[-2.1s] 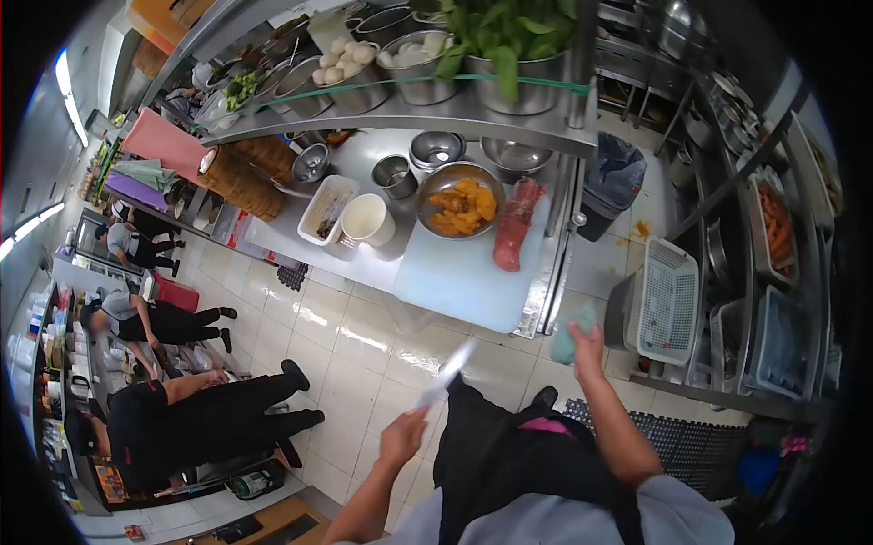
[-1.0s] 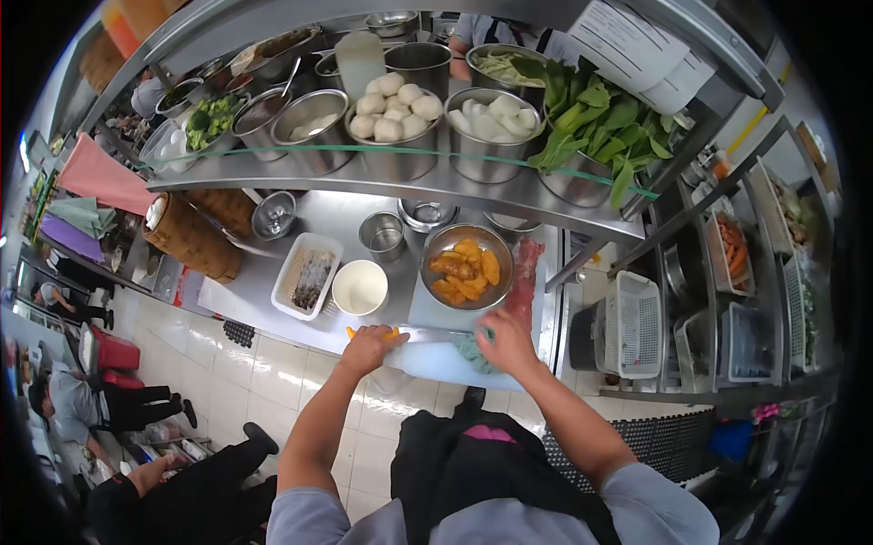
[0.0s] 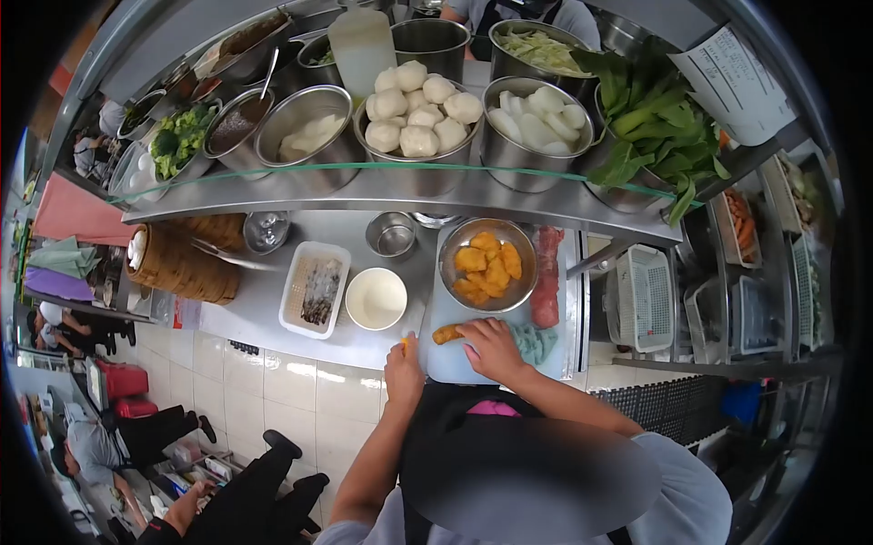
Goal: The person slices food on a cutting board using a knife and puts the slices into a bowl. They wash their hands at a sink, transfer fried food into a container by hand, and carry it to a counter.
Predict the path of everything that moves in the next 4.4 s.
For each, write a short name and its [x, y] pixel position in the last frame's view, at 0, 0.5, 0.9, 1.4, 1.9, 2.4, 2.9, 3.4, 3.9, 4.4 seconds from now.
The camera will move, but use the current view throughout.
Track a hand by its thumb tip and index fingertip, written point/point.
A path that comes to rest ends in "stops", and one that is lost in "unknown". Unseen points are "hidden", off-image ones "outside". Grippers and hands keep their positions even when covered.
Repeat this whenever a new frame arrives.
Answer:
golden fried food pieces: [487, 268] [495, 267] [495, 268] [379, 299] stops
left hand: [411, 357]/[411, 332] [478, 266]/[476, 241] [475, 264]/[472, 253] [363, 287]/[356, 273] [439, 287]/[444, 268] [478, 284]/[470, 268] [364, 302]/[343, 298] [397, 331]/[395, 318] [478, 290]/[473, 282] [357, 299]/[351, 291]
right hand: [470, 343]/[463, 328] [515, 270]/[505, 239] [517, 275]/[511, 235] [395, 318]/[390, 273] [498, 269]/[498, 242] [516, 283]/[509, 251] [410, 296]/[405, 255] [468, 255]/[480, 228] [498, 260]/[506, 249] [418, 251]/[430, 238]

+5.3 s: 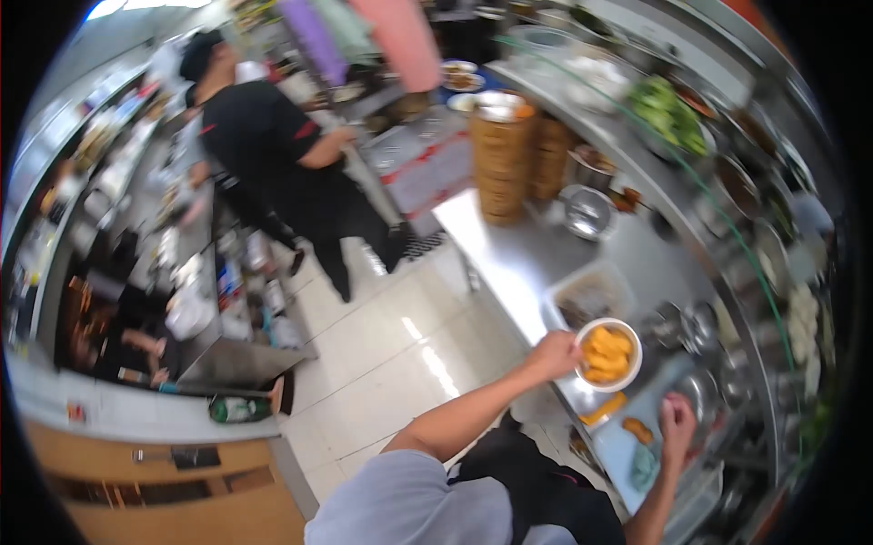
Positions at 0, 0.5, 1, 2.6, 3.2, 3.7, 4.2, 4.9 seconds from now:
white paper bowl: [607, 354] [325, 341] [227, 317] hidden hidden hidden hidden hidden
golden fried food pieces: [607, 354] [327, 341] [229, 318] hidden hidden hidden hidden hidden
left hand: [574, 345]/[567, 347] [301, 352]/[306, 363] [216, 329]/[221, 336] [274, 285]/[280, 282] [332, 333]/[334, 333] [518, 403]/[513, 401] [576, 393]/[573, 389] [570, 384]/[571, 379]
right hand: [664, 399]/[665, 404] [511, 366]/[511, 358] [458, 389]/[459, 392] [336, 435]/[339, 442] [382, 497]/[393, 501] outside outside outside

